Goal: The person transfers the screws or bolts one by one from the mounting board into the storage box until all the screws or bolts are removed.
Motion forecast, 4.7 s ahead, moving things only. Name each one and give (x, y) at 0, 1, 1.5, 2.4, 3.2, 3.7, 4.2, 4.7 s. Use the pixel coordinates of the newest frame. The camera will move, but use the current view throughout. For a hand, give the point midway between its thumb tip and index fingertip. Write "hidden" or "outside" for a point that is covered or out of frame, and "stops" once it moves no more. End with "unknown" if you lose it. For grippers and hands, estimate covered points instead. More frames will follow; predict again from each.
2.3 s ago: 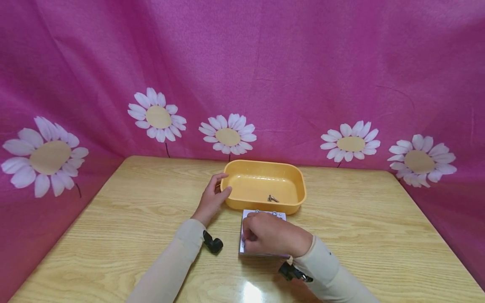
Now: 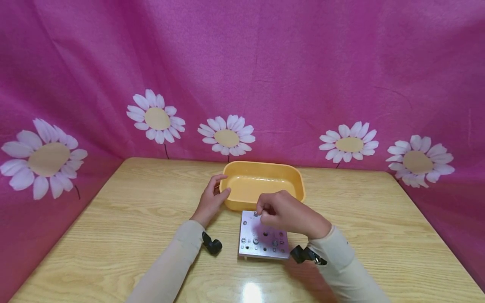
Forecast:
small metal screw: (258, 216) hidden hidden hidden (272, 201) stops
right hand: (265, 213) (277, 192) (277, 189) (269, 191) (269, 190) (270, 188) (268, 191) (258, 218)

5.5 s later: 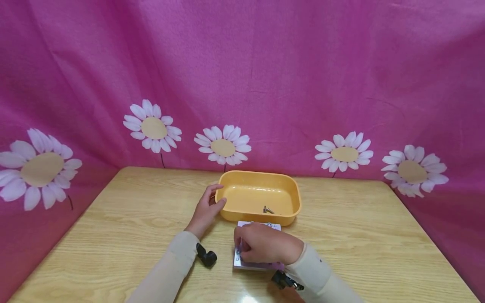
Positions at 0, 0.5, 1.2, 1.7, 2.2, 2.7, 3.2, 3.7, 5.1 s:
right hand: (243, 246) (242, 247) (241, 249) (241, 249) (240, 250) (241, 248) (240, 246) (241, 245) (245, 236)

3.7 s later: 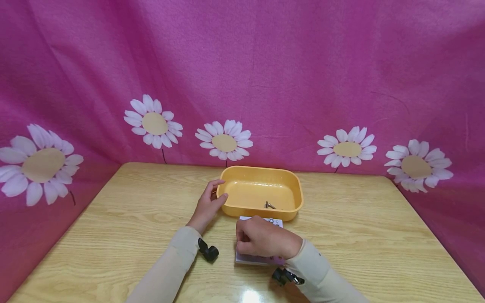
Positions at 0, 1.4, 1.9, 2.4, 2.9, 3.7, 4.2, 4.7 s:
silver metal bolt: hidden hidden hidden (255, 216) (261, 208) (267, 201) (272, 203) (274, 203)
right hand: (243, 240) (247, 231) (254, 222) (260, 213) (267, 206) (273, 198) (276, 199) (277, 199)

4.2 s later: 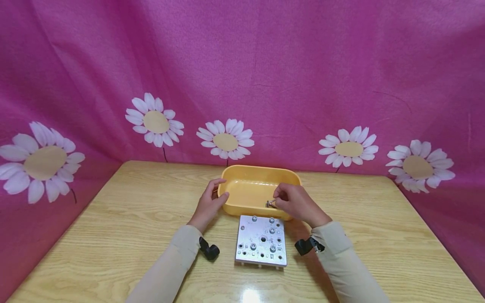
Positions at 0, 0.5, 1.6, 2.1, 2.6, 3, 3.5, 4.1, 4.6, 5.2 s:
right hand: (277, 198) (278, 198) (280, 199) (279, 198) (279, 198) (279, 196) (271, 198) (257, 208) (246, 220) (245, 226)

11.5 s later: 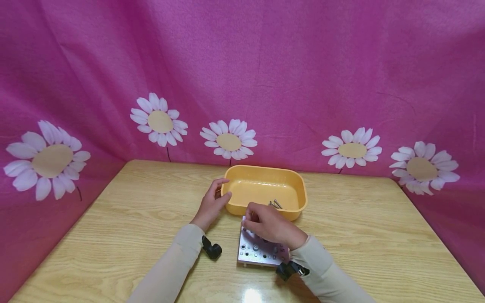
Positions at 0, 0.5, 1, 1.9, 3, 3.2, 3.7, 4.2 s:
small metal screw: (245, 224) (249, 220) (259, 210) (270, 201) (270, 201) (271, 203) hidden hidden
right hand: (249, 220) (253, 213) (263, 204) (274, 196) (274, 195) (272, 196) stops

